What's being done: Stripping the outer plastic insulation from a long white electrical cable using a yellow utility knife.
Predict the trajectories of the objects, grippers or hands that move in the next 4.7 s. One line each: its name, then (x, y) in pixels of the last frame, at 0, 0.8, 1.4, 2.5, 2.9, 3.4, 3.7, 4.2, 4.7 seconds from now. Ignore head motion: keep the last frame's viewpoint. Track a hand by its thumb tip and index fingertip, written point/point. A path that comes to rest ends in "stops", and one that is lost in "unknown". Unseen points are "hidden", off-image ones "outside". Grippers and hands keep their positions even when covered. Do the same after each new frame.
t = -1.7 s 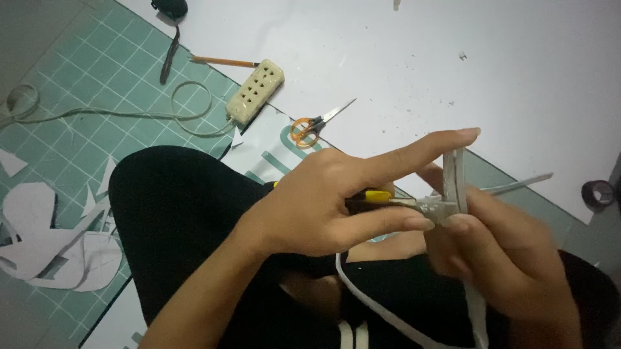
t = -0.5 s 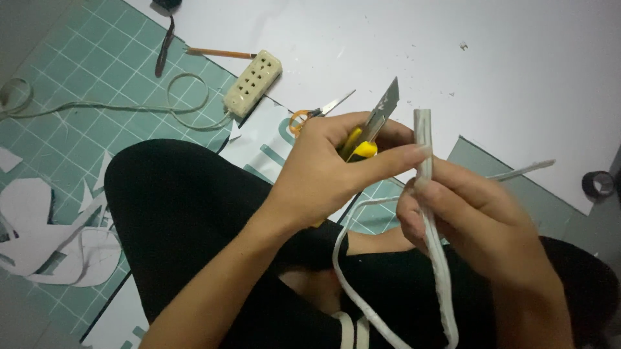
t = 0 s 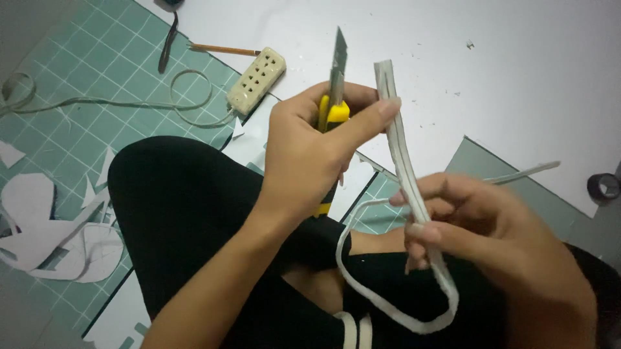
yellow and black utility knife: (333, 121) (331, 150) (331, 151) (323, 155) (340, 166) (320, 155) (310, 145) (358, 157) (342, 158)
long white electrical cable: (449, 305) (432, 247) (417, 218) (418, 194) (421, 183) (421, 185) (420, 184) (436, 186) (442, 185)
left hand: (387, 112)/(384, 109) (380, 121)/(386, 113) (374, 116)/(381, 115) (368, 122)/(370, 75) (394, 145)/(398, 116) (354, 111)/(367, 90) (332, 94)/(354, 66) (410, 152)/(401, 152) (380, 131)/(390, 119)
right hand: (418, 227)/(394, 209) (427, 218)/(417, 180) (418, 248)/(398, 231) (425, 232)/(407, 216) (423, 221)/(421, 204) (433, 224)/(418, 205) (436, 218)/(429, 205) (421, 214)/(426, 184) (445, 217)/(430, 195)

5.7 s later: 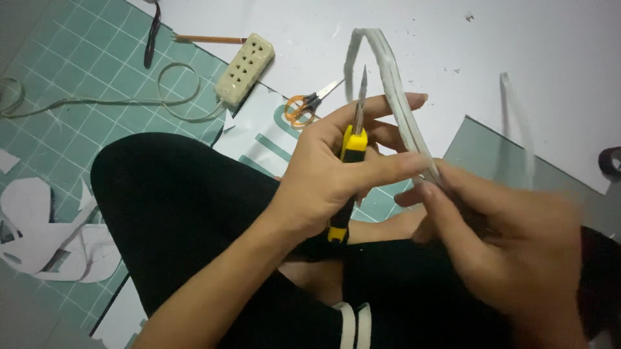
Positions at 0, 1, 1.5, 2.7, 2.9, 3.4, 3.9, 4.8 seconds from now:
yellow and black utility knife: (351, 158) (353, 146) (365, 177) (371, 189) (369, 188) (370, 192) stops
long white electrical cable: (427, 170) (422, 159) (427, 154) (441, 159) (438, 157) (441, 158) (455, 165) (444, 162)
left hand: (412, 166)/(416, 102) (396, 146)/(397, 95) (409, 181)/(393, 70) (424, 196)/(426, 85) (419, 190)/(423, 93) (423, 194)/(432, 100) (426, 199)/(431, 89) (425, 201)/(436, 85)
right hand: (424, 193)/(420, 171) (409, 171)/(413, 141) (430, 187)/(428, 136) (453, 187)/(428, 188) (450, 186)/(437, 217) (454, 187)/(438, 219) (464, 191)/(429, 150) (460, 194)/(430, 163)

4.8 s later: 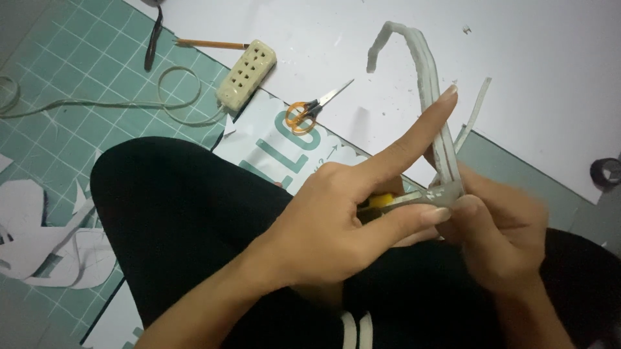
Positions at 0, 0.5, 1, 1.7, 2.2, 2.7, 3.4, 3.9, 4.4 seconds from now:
yellow and black utility knife: (374, 205) (376, 206) (373, 206) (380, 208) (374, 205) (379, 205) (386, 198) (378, 208) (370, 208)
long white electrical cable: (449, 173) (453, 173) (446, 172) (440, 167) (432, 165) (429, 161) (431, 162) (433, 164) (424, 169)
left hand: (432, 214)/(445, 98) (437, 217)/(454, 120) (429, 209)/(438, 117) (424, 204)/(434, 113) (416, 203)/(429, 113) (408, 207)/(407, 104) (408, 199)/(421, 106) (408, 206)/(432, 117) (414, 210)/(419, 99)
right hand: (464, 203)/(434, 171) (468, 199)/(436, 183) (460, 207)/(448, 234) (458, 194)/(434, 213) (449, 195)/(418, 192) (451, 187)/(425, 200) (438, 191)/(422, 200) (445, 198)/(420, 204) (442, 207)/(415, 212)

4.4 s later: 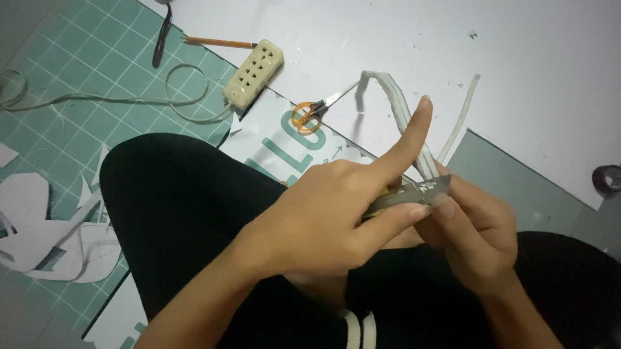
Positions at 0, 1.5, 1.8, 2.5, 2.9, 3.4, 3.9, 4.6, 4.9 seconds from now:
yellow and black utility knife: (374, 204) (382, 201) (379, 202) (383, 202) (363, 143) (303, 104) (345, 129) (311, 129) (347, 150)
long white electrical cable: (428, 167) (438, 166) (436, 167) (443, 166) (438, 180) (404, 146) (414, 146) (381, 107) (394, 86)
left hand: (417, 205)/(425, 97) (419, 203)/(450, 112) (423, 199)/(442, 105) (423, 201)/(458, 116) (422, 154)/(397, 63) (352, 75)/(315, 0) (403, 124)/(336, 21) (345, 74)/(311, 26) (407, 134)/(375, 61)
right hand: (444, 205)/(418, 209) (453, 201)/(448, 231) (449, 201)/(429, 220) (453, 202)/(439, 232) (479, 158)/(413, 185) (418, 190)/(397, 184) (409, 193)/(403, 174) (449, 198)/(444, 183) (446, 189)/(444, 177)

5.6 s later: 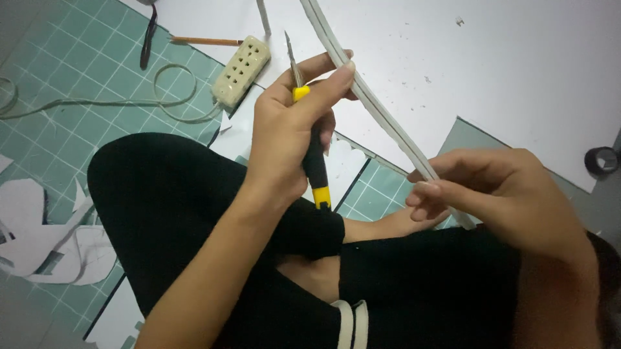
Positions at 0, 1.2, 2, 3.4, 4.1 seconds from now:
yellow and black utility knife: (309, 131) (346, 143) (368, 159) (361, 146) (360, 165)
long white electrical cable: (354, 82) (401, 85) (419, 97) (393, 96) (411, 95)
left hand: (341, 80)/(342, 62) (391, 124)/(392, 104) (408, 161)/(413, 130) (379, 147)/(379, 142) (367, 178)/(378, 58)
right hand: (430, 190)/(416, 186) (429, 154)/(409, 145) (432, 138)/(414, 132) (387, 160)/(376, 133) (426, 177)/(404, 113)

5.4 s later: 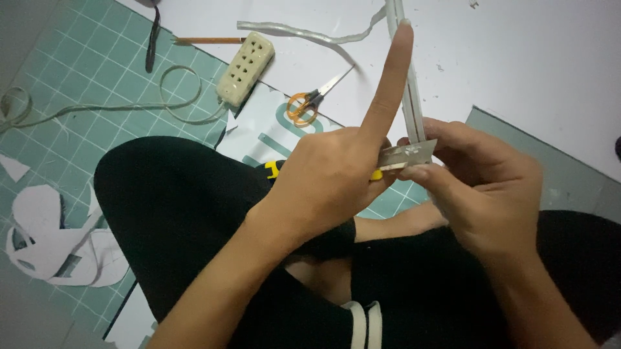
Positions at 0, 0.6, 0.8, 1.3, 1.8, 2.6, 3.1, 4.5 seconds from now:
yellow and black utility knife: (378, 165) (384, 161) (383, 161) (344, 131) (332, 137) (351, 156) (350, 149) (353, 146)
long white electrical cable: (412, 107) (419, 106) (416, 102) (398, 110) (404, 101) (451, 91) (424, 113) (427, 123)
left hand: (396, 166)/(393, 99) (404, 146)/(398, 72) (397, 150)/(391, 81) (400, 99)/(400, 112) (392, 121)/(401, 109) (432, 194)/(410, 88) (409, 136)/(412, 127) (405, 138)/(373, 73)
right hand: (415, 174)/(422, 128) (420, 165)/(422, 151) (420, 164)/(420, 140) (428, 144)/(409, 147) (436, 176)/(424, 160) (482, 139)/(435, 126) (452, 152)/(416, 133) (434, 157)/(395, 133)

